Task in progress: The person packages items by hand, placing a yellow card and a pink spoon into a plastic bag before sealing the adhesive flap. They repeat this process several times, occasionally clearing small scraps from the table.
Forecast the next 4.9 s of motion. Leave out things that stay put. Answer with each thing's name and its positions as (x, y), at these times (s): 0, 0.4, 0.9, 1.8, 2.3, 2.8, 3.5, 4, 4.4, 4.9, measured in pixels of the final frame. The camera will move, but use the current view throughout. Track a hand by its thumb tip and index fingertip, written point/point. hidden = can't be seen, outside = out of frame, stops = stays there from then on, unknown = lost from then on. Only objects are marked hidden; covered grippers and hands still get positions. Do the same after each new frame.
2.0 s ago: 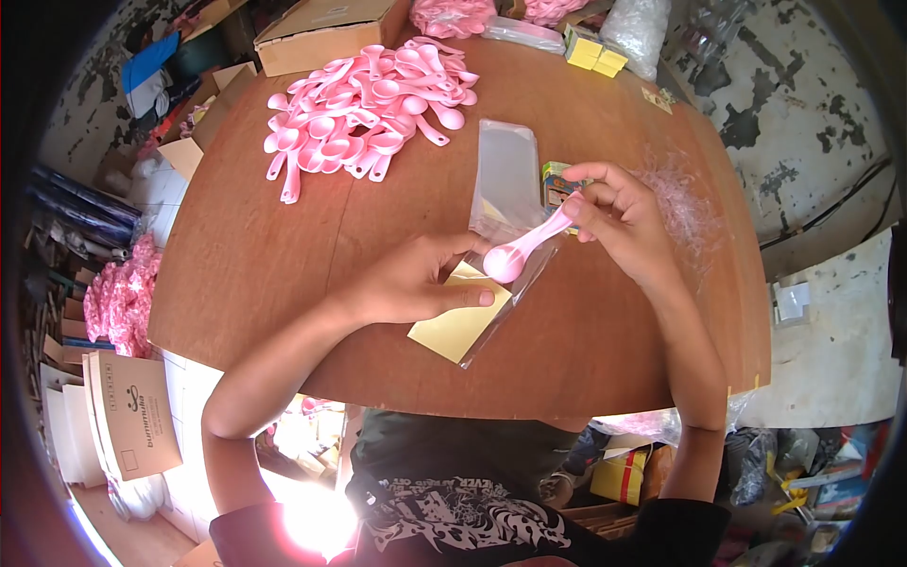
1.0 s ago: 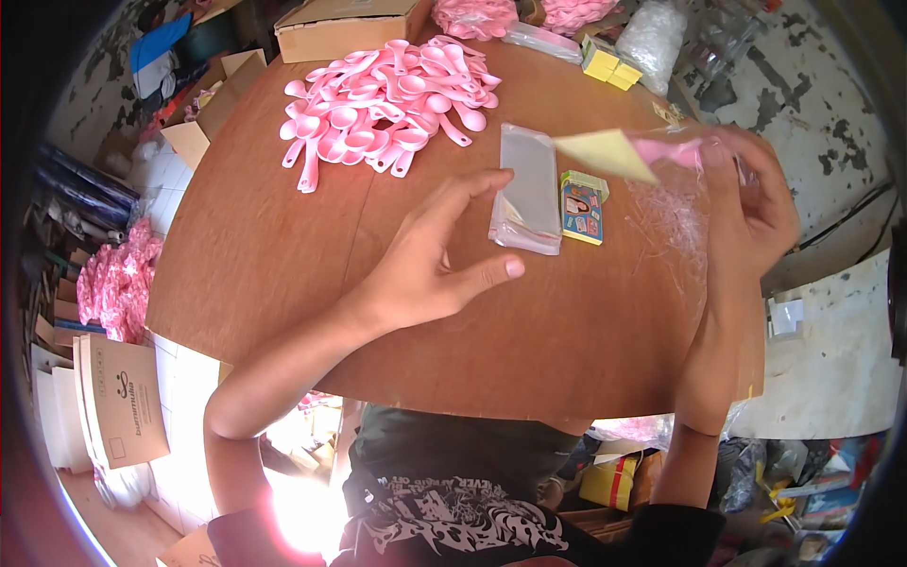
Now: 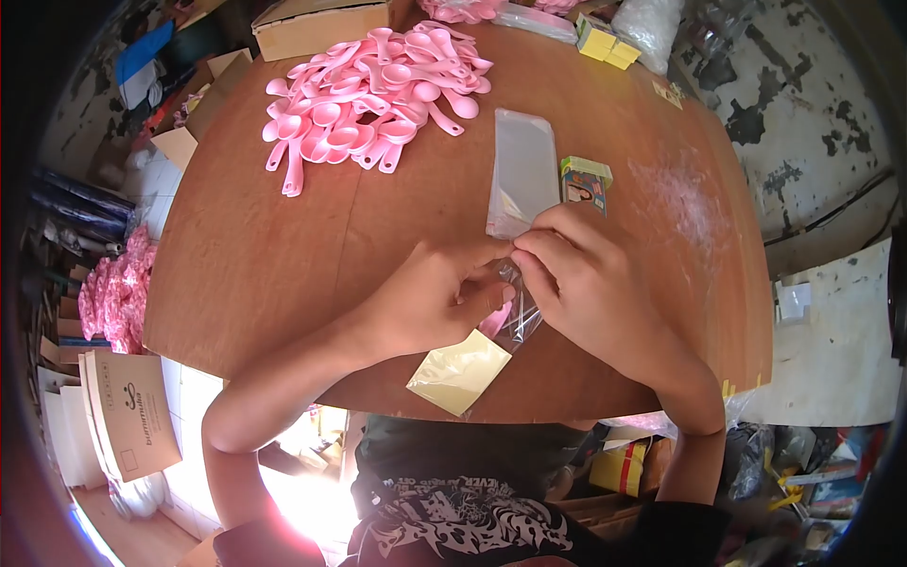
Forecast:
clear plastic bag: (485, 340) (490, 340) (505, 275) (508, 279) (508, 290) (469, 423) hidden hidden hidden hidden
yellow card: (459, 373) (455, 373) (484, 326) (504, 305) (501, 310) (450, 441) hidden hidden hidden hidden
pink plastic spoon: (489, 327) (493, 336) (496, 286) (512, 259) (510, 264) (480, 411) hidden hidden hidden hidden
clear plastic bag: hidden hidden hidden hidden hidden hidden (530, 180) (517, 271) (467, 239) (495, 299)
yellow card: (584, 191) (584, 191) (584, 191) (584, 191) (584, 191) (584, 191) (584, 191) (584, 191) (584, 191) (600, 218)
left hand: (499, 286)/(517, 252) (506, 298)/(532, 264) (497, 235)/(503, 207) (485, 224)/(501, 211) (479, 233)/(499, 233) (452, 418)/(465, 394) (457, 469)/(478, 445) (504, 269)/(513, 249) (481, 215)/(484, 207) (511, 272)/(514, 267)
right hand: (528, 253)/(537, 251) (557, 250)/(562, 252) (713, 176)/(713, 168) (554, 234)/(542, 229) (554, 244)/(540, 238) (553, 257)/(548, 247) (555, 193)/(557, 188) (589, 232)/(595, 230) (597, 225)/(599, 212) (652, 222)/(646, 218)

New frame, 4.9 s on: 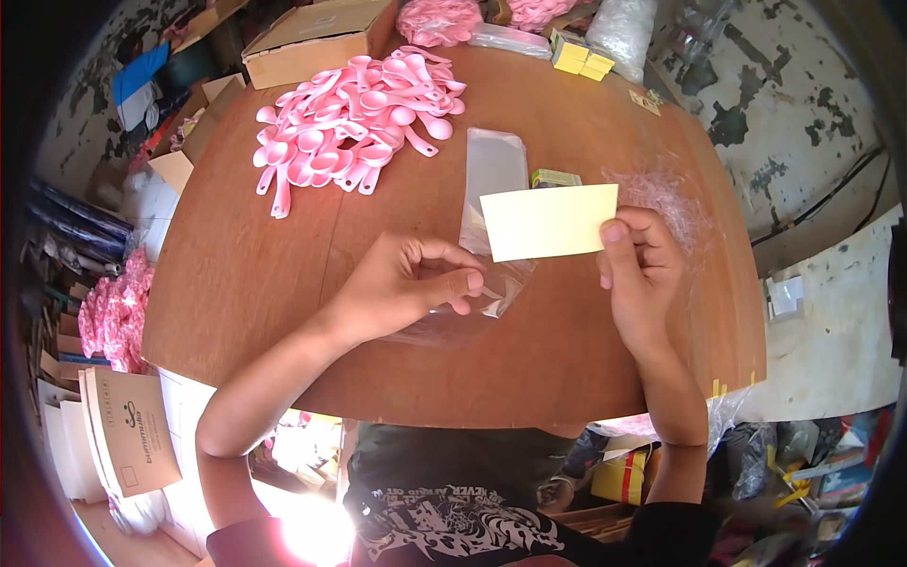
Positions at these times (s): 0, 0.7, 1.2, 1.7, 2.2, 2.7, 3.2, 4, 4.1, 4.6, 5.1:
clear plastic bag: (461, 305) (482, 309) (494, 302) (442, 317) (437, 295) (439, 306) (452, 309) (459, 320) (462, 324) (464, 321) (467, 334)
yellow card: (550, 221) (497, 303) (494, 302) (445, 307) (436, 295) (437, 306) (449, 306) (433, 341) (435, 347) (433, 350) (433, 370)
pink plastic spoon: (412, 135) (412, 135) (412, 135) (412, 135) (427, 132) (575, 222) (525, 311) (505, 277) (507, 275) (478, 302) (484, 335)
left hand: (474, 279)/(478, 275) (529, 277)/(524, 267) (525, 300)/(525, 265) (466, 288)/(472, 257) (454, 274)/(460, 248) (462, 294)/(463, 249) (464, 302)/(471, 240) (473, 317)/(482, 242) (474, 322)/(484, 247) (474, 323)/(479, 243) (484, 354)/(500, 261)
right hand: (605, 221)/(602, 219) (549, 280)/(544, 268) (523, 314)/(513, 293) (435, 142)/(437, 132) (451, 140)/(451, 130) (615, 174)/(598, 157) (544, 246)/(528, 238) (563, 235)/(560, 218) (563, 233)/(560, 214) (515, 262)/(519, 249) (518, 265)/(517, 245)

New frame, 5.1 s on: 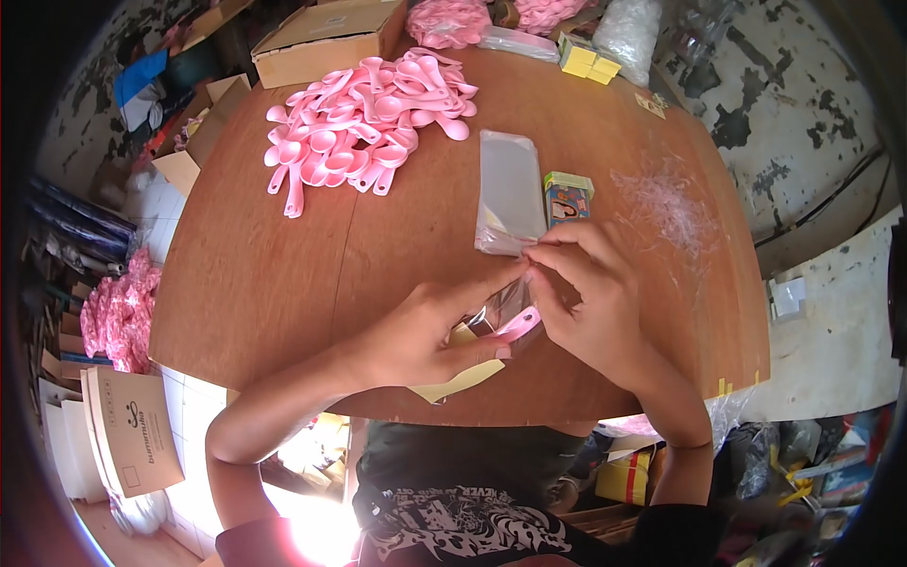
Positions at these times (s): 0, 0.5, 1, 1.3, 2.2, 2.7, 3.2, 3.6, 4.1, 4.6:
clear plastic bag: (489, 333) (496, 334) (507, 360) (508, 366) (505, 289) (506, 278) (502, 290) (499, 304) (491, 310) (494, 317)
yellow card: (456, 369) (461, 361) (469, 391) (477, 389) (493, 327) (501, 299) (498, 332) (494, 332) (488, 334) (486, 340)
pink plastic spoon: (507, 333) (507, 322) (529, 346) (529, 356) (527, 292) (535, 297) (524, 289) (524, 288) (516, 290) (517, 300)
left hand: (505, 352)/(521, 261) (512, 296)/(516, 249) (516, 325)/(536, 287) (515, 329)/(541, 291) (486, 264)/(495, 219) (512, 334)/(506, 219) (511, 298)/(510, 258) (481, 259)/(491, 248) (473, 261)/(486, 246) (458, 277)/(485, 272)
right hand: (538, 265)/(539, 246) (541, 261)/(542, 221) (555, 288)/(562, 280) (568, 287)/(571, 283) (586, 245)/(582, 218) (536, 262)/(536, 252) (544, 259)/(535, 258) (548, 261)/(541, 254) (531, 268)/(524, 256) (538, 283)/(525, 279)

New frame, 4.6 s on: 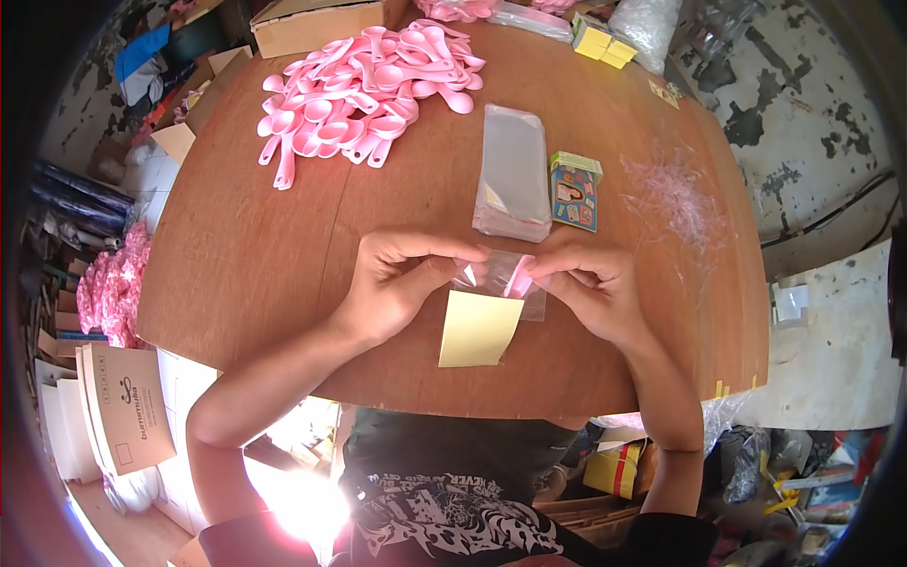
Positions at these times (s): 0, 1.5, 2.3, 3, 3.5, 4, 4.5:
clear plastic bag: hidden (525, 175) (465, 235) (450, 295) (472, 307) (506, 279) (475, 312)
yellow card: (574, 196) (574, 196) (574, 196) (560, 203) (517, 259) (498, 292) (450, 328)
left hand: (452, 258)/(482, 254) outside (469, 224)/(474, 204) (475, 249)/(477, 248) (517, 261)/(515, 253) (558, 246)/(561, 223) (502, 323)/(526, 262)
right hand: (540, 270)/(525, 265) (550, 202)/(555, 204) (586, 224)/(593, 210) (609, 194)/(601, 198) (561, 236)/(561, 227) (562, 265)/(542, 248) (564, 250)/(552, 240)

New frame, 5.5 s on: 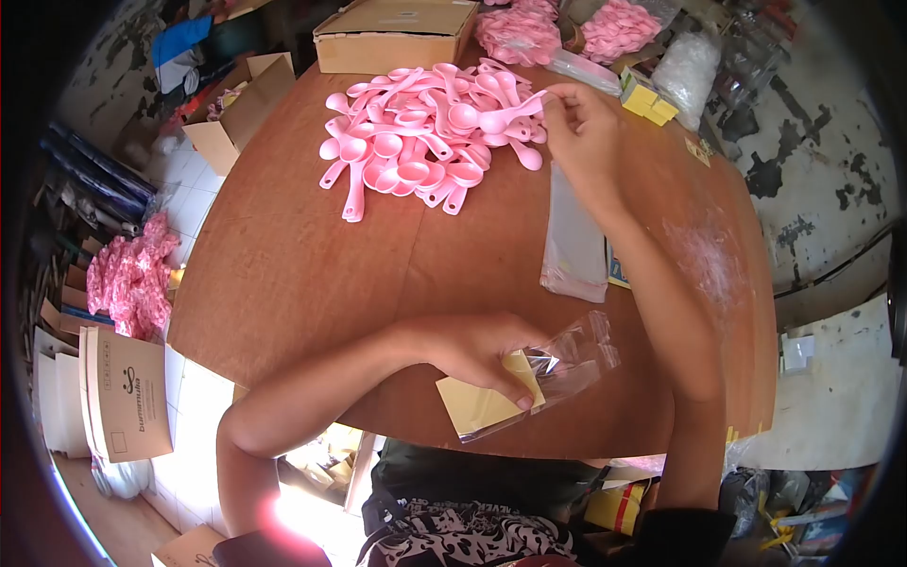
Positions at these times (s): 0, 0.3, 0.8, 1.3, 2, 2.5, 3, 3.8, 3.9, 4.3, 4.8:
clear plastic bag: (531, 376) (526, 350) (533, 345) (517, 363) (530, 366) (521, 370) (605, 321) (585, 378) (565, 367) (550, 378) (547, 389)
yellow card: (489, 394) (499, 364) (504, 361) (489, 381) (507, 389) (504, 390) (574, 349) (552, 416) (536, 398) (524, 409) (517, 418)
pink plastic spoon: (516, 112) (629, 199) (615, 271) (596, 287) (571, 311) (552, 333) (621, 315) (569, 374) (555, 362) (549, 372) (549, 382)
left hand: (532, 412)/(559, 371) (543, 372)/(560, 329) (548, 359)/(565, 318) (560, 332)/(563, 323) (563, 307)/(570, 316) (561, 312)/(562, 318) (572, 343)/(584, 301) (572, 321)/(579, 302) (570, 317)/(575, 303) (561, 331)/(578, 302) (559, 352)/(583, 321)
right hand: (550, 98)/(550, 95) (691, 180)/(679, 174) (665, 237)/(654, 234) (642, 248)/(632, 246) (602, 285)/(605, 277) (592, 303)/(589, 275) (695, 258)/(699, 225) (646, 302)/(645, 277) (621, 299)/(620, 281) (593, 319)/(601, 311) (615, 320)/(620, 316)

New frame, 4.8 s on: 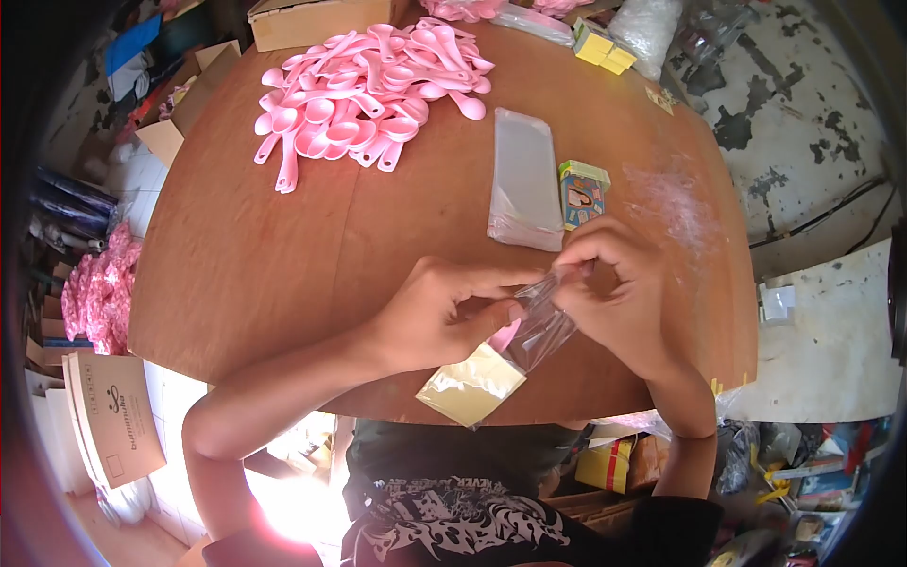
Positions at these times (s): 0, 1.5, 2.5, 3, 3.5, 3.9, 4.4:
clear plastic bag: (499, 349) (516, 311) hidden hidden hidden hidden hidden
yellow card: (471, 384) (510, 330) hidden hidden hidden hidden hidden
pink plastic spoon: (500, 340) (507, 286) hidden hidden hidden hidden hidden
clear plastic bag: hidden hidden (537, 181) (543, 295) (485, 274) (492, 311) (527, 324)
yellow card: (582, 200) (582, 200) (582, 200) (582, 200) (604, 196) (552, 245) (564, 277)
left hand: (509, 307)/(534, 270) (493, 262)/(508, 255) (430, 505)/(450, 467) (524, 299)/(536, 283) (490, 243)/(485, 248) (511, 275)/(511, 275) (557, 294)/(550, 277)
right hand: (569, 266)/(575, 260) (565, 275)/(551, 272) (546, 249)/(556, 204) (597, 244)/(593, 221) (621, 207)/(622, 198) (612, 219)/(603, 218) (606, 252)/(602, 244)

